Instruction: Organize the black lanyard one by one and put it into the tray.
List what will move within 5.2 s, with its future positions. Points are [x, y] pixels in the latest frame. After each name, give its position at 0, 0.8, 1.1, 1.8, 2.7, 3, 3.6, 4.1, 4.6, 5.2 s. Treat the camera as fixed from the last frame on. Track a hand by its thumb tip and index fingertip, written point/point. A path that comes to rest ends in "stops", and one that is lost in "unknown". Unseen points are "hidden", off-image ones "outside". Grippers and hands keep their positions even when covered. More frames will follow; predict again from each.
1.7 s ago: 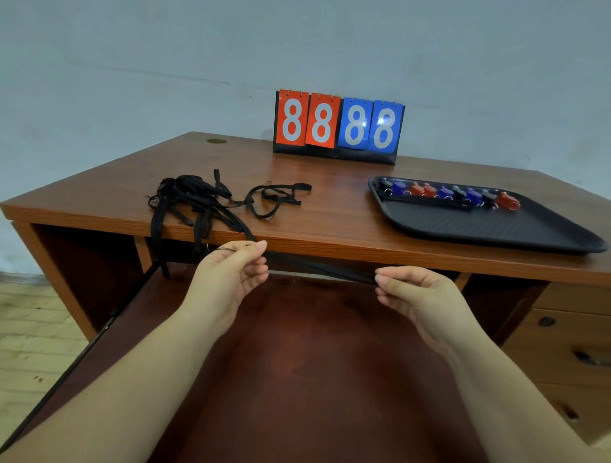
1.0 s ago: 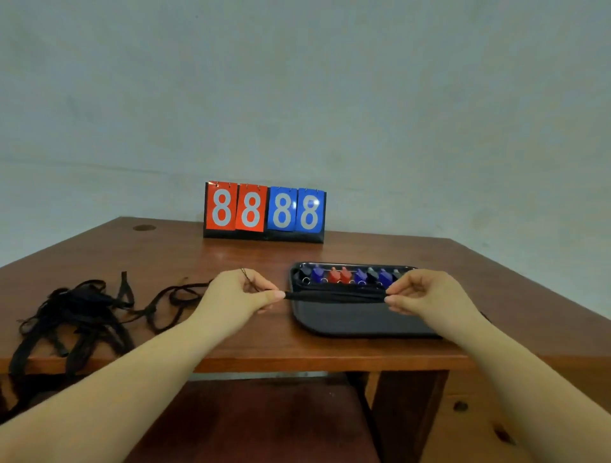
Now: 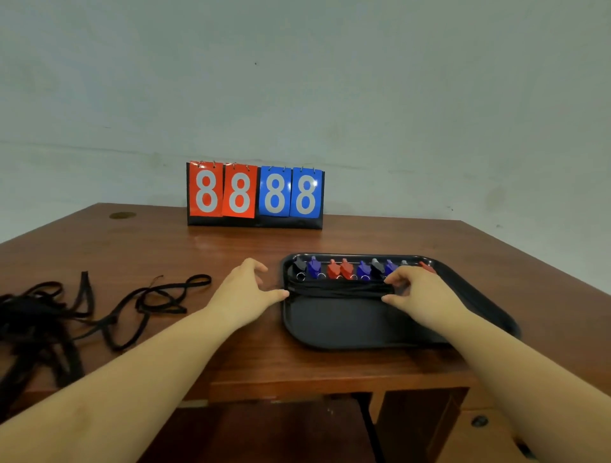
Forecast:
black lanyard: [153, 304] [153, 304] [163, 293] [221, 291] [208, 288] [199, 424] outside outside outside outside
left hand: [289, 288]/[267, 268] [149, 319]/[149, 311] [151, 290]/[157, 266] [181, 282]/[190, 292] [140, 270]/[164, 278] [156, 419]/[167, 441] outside outside outside/[167, 452] [111, 417]/[121, 438]
right hand: [382, 298]/[381, 280] [171, 317]/[184, 299] [177, 297]/[184, 299] [290, 282]/[284, 277] [280, 269]/[273, 288] [240, 402]/[224, 423] outside [229, 447]/[226, 427] outside outside

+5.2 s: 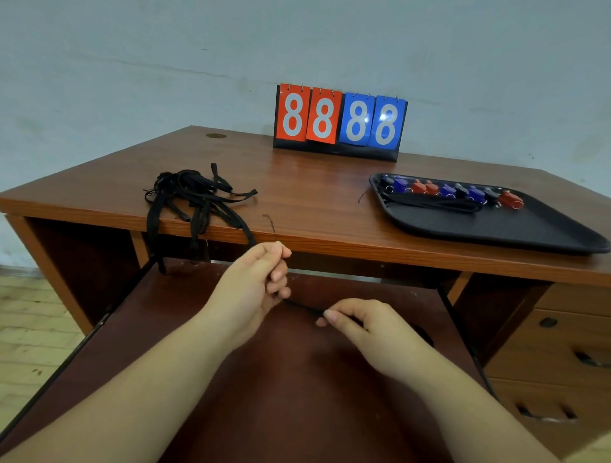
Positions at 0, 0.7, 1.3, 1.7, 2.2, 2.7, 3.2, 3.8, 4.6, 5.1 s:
black lanyard: [307, 308] [328, 301] [319, 297] [332, 284] [348, 310] [340, 337] [341, 334] [330, 287] [334, 270] [390, 212]
left hand: [278, 244]/[290, 255] [304, 274]/[307, 282] [287, 264]/[288, 274] [297, 276]/[296, 288] [326, 299]/[331, 310] [330, 299]/[337, 284] [330, 297]/[337, 290] [297, 268]/[305, 258] [272, 253]/[276, 241] [319, 216]/[324, 209]
right hand: [322, 309]/[313, 324] [350, 298]/[349, 316] [351, 296]/[350, 319] [375, 270]/[361, 284] [377, 263]/[365, 266] [339, 291]/[335, 288] [334, 294]/[328, 294] [348, 292]/[341, 285] [386, 285]/[385, 277] [443, 215]/[437, 207]

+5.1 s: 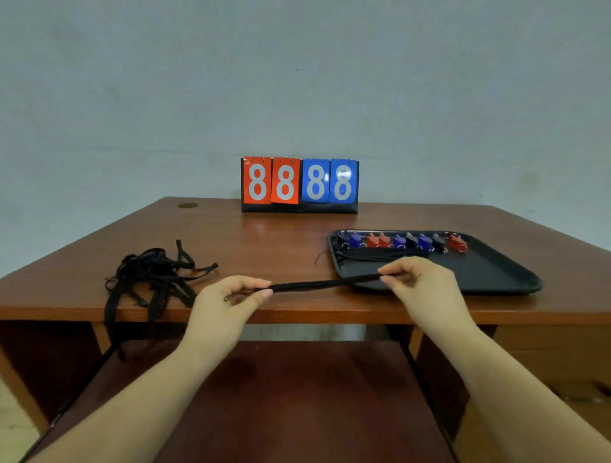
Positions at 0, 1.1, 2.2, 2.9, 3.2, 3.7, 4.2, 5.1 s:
black lanyard: [327, 284] [382, 258] [385, 262] stops
black lanyard: hidden hidden [191, 297] [250, 258] [288, 256] [273, 261] [276, 241] [274, 295]
left hand: [268, 290]/[272, 284] [345, 256]/[340, 249] [189, 287]/[197, 281] [246, 257]/[252, 236] [271, 255]/[281, 266] [270, 255]/[275, 270] [235, 247]/[238, 265] [252, 279]/[255, 307]
right hand: [382, 275]/[376, 269] [422, 261]/[422, 255] [184, 301]/[197, 293] [266, 255]/[266, 252] [309, 247]/[303, 245] [270, 258]/[270, 264] [319, 220]/[319, 243] [294, 274]/[294, 306]

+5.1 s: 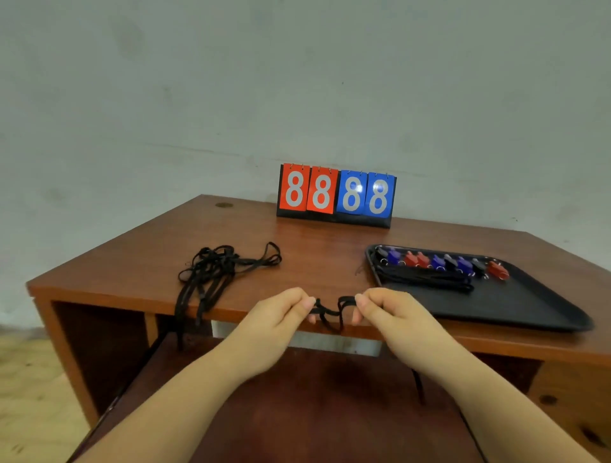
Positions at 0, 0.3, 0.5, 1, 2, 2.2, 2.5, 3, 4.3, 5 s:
black lanyard: [333, 311] [326, 377] [322, 394] [322, 384] [329, 393] [328, 390] [330, 385] [323, 439] [319, 435] [316, 377]
left hand: [312, 293]/[313, 321] [308, 362]/[306, 385] [303, 363]/[296, 351] [309, 369]/[309, 388] [322, 388]/[325, 398] [318, 386]/[321, 397] [314, 382]/[315, 393] [338, 406]/[341, 399] [317, 370]/[325, 370] [252, 338]/[254, 338]
right hand: [354, 292]/[353, 324] [342, 363]/[339, 395] [336, 377]/[336, 411] [343, 383]/[343, 418] [334, 386]/[335, 411] [336, 385]/[336, 397] [348, 376]/[347, 381] [333, 388]/[336, 396] [326, 399]/[321, 403] [362, 390]/[363, 402]

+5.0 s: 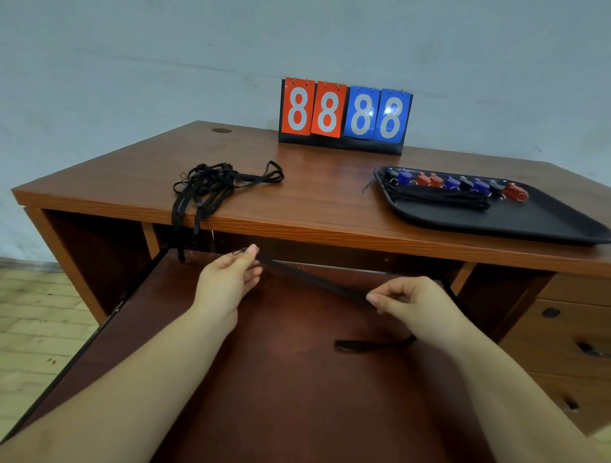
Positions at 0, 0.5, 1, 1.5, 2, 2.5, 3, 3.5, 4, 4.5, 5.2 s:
black lanyard: [320, 283] [354, 341] [334, 295] [325, 280] [333, 338] [327, 292] [345, 357] [342, 349] [343, 350] [346, 346] [326, 263]
left hand: [254, 246]/[256, 249] [339, 290]/[343, 293] [322, 279]/[321, 287] [265, 255]/[265, 266] [337, 288]/[335, 299] [320, 279]/[319, 287] [342, 298]/[343, 302] [335, 288]/[338, 279] [341, 292]/[348, 278] [330, 280]/[329, 281] [264, 241]/[265, 242]
right hand: [366, 294]/[367, 304] [340, 294]/[337, 300] [339, 297]/[337, 302] [375, 285]/[378, 292] [340, 294]/[337, 299] [352, 282]/[354, 289] [365, 270]/[361, 285] [347, 286]/[346, 276] [339, 294]/[338, 288] [332, 302]/[332, 288] [388, 274]/[375, 269]

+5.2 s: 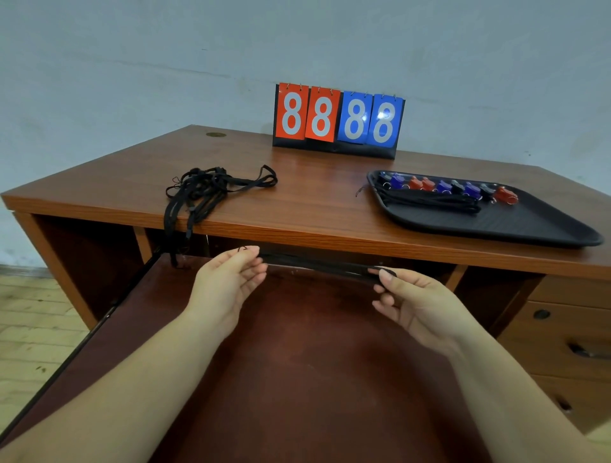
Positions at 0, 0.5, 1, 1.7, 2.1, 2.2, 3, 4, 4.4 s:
black lanyard: [318, 266] [326, 262] [409, 185] [444, 190] [442, 195] [442, 193] [432, 186] [432, 186] hidden
black lanyard: [255, 182] [255, 182] [255, 182] [255, 182] [255, 182] [255, 182] [253, 181] [293, 176] [320, 162]
left hand: [257, 246]/[258, 246] [262, 248]/[264, 248] [328, 196]/[328, 195] [387, 192]/[383, 194] [393, 192]/[382, 182] [391, 192]/[377, 180] [246, 178]/[240, 170] [307, 147]/[309, 127] [314, 145]/[318, 166]
right hand: [380, 277]/[367, 272] [397, 260]/[383, 255] [475, 196]/[471, 183] [479, 211]/[478, 208] [477, 213]/[478, 207] [476, 213]/[479, 204] [283, 186]/[286, 177] [297, 146]/[296, 143] [370, 129]/[369, 131]

